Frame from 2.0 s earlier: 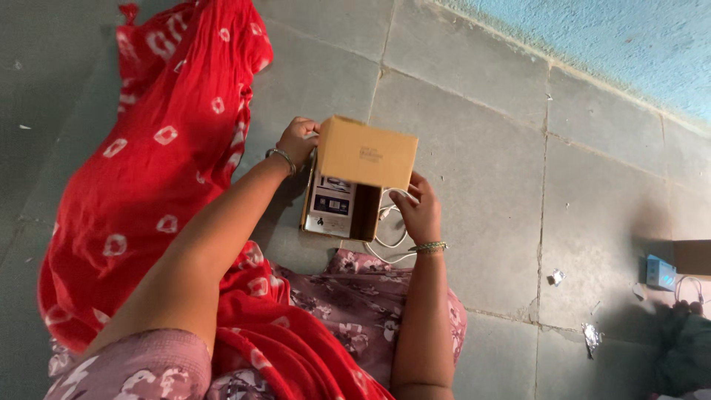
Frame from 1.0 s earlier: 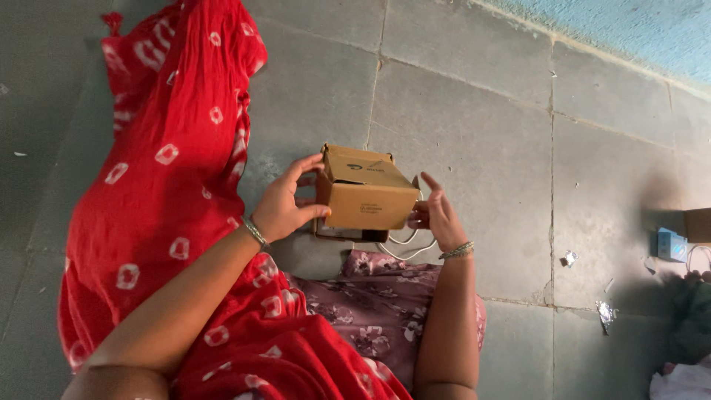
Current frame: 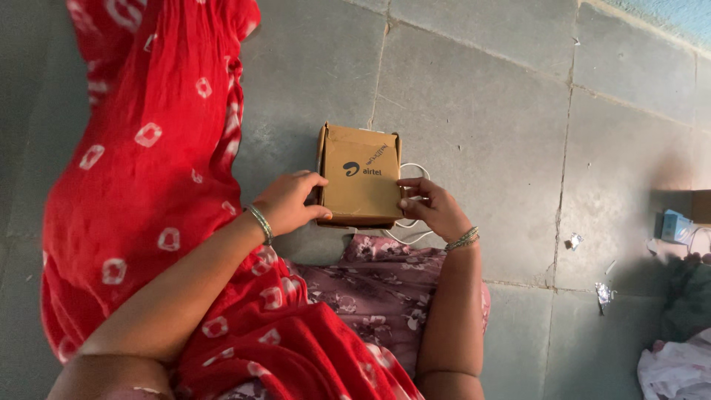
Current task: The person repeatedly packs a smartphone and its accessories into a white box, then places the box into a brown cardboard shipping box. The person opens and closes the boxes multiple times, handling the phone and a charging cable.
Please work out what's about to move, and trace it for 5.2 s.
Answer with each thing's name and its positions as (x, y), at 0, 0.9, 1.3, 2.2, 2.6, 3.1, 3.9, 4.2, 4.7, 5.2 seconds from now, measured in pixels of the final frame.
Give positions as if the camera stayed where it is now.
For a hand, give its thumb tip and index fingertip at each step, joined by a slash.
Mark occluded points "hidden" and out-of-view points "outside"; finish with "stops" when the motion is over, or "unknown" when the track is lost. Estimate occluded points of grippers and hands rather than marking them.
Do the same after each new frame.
left hand: (329, 215)/(323, 183) (320, 231)/(327, 166) (318, 224)/(330, 165) (318, 217)/(327, 170) (318, 217)/(329, 172) (320, 222)/(331, 176) (312, 220)/(315, 159) (313, 215)/(319, 178) stops
right hand: (402, 201)/(398, 184) (396, 220)/(396, 180) (389, 226)/(394, 181) (393, 219)/(397, 185) (391, 220)/(399, 188) (391, 223)/(394, 192) (394, 223)/(394, 184) stops

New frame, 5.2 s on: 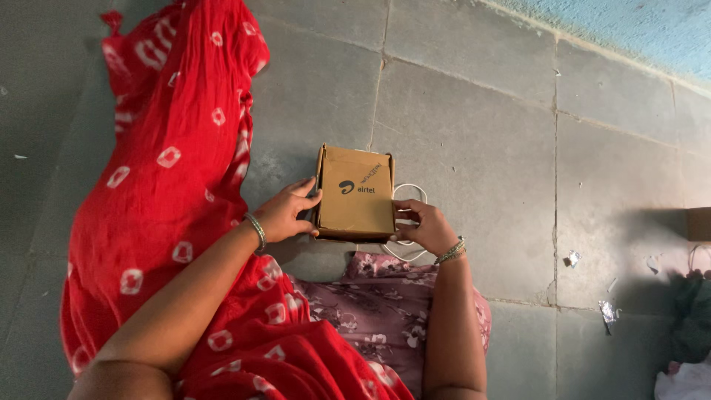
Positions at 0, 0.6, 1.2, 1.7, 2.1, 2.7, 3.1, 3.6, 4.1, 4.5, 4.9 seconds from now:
brown cardboard Airtel box: (354, 193) (353, 199) (360, 201) (370, 204) (365, 185) (349, 180) (352, 184) (348, 182) (347, 180) (341, 163) (341, 163)
small white and navy cable box: hidden hidden hidden (337, 205) (337, 205) (337, 205) (337, 205) (337, 205) (325, 196) (338, 188) (251, 148)
white printed phone sleeve: hidden (338, 232) (338, 232) (338, 232) (338, 232) (338, 232) (338, 232) (338, 232) (338, 232) (338, 232) (342, 200)
left hand: (314, 232)/(319, 192) (321, 189)/(312, 162) (321, 225)/(323, 200) (339, 222)/(325, 180) (326, 188)/(325, 161) (321, 198)/(312, 161) (322, 194)/(315, 166) (322, 193)/(315, 166) (321, 193)/(317, 167) (322, 185)/(318, 159) (255, 141)/(232, 102)
right hand: (395, 234)/(392, 205) (440, 199)/(428, 191) (464, 221)/(422, 187) (448, 209)/(438, 182) (417, 189)/(409, 183) (382, 201)/(394, 189) (384, 202)/(396, 190) (360, 200)/(371, 183) (351, 199)/(360, 189) (378, 194)/(383, 185) (361, 197)/(370, 181)

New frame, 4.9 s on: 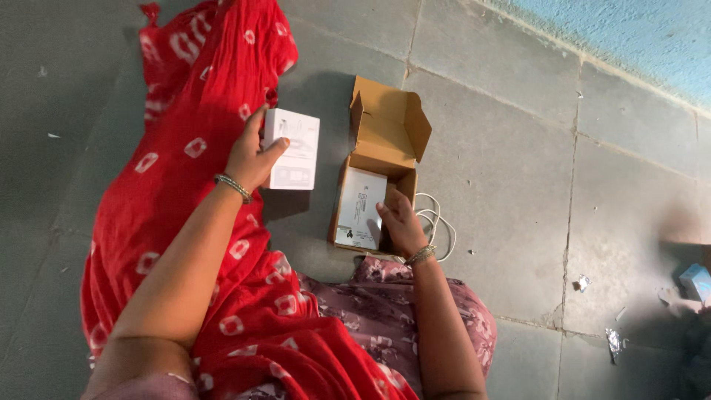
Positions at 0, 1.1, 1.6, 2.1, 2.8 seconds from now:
small white and navy cable box: (291, 150) (288, 174) stops
white printed phone sleeve: (361, 208) (372, 194) (416, 173) (433, 169) (370, 176)
black smartphone: hidden hidden (358, 214) (380, 227) (329, 170)
left hand: (286, 145)/(267, 107) (296, 143)/(283, 131) (357, 228)/(368, 211) (356, 241)/(369, 229) (329, 209)/(337, 190)
right hand: (380, 206)/(389, 191) (385, 209)/(388, 196) (416, 209)/(422, 192) (432, 206)/(439, 187) (380, 204)/(397, 177)

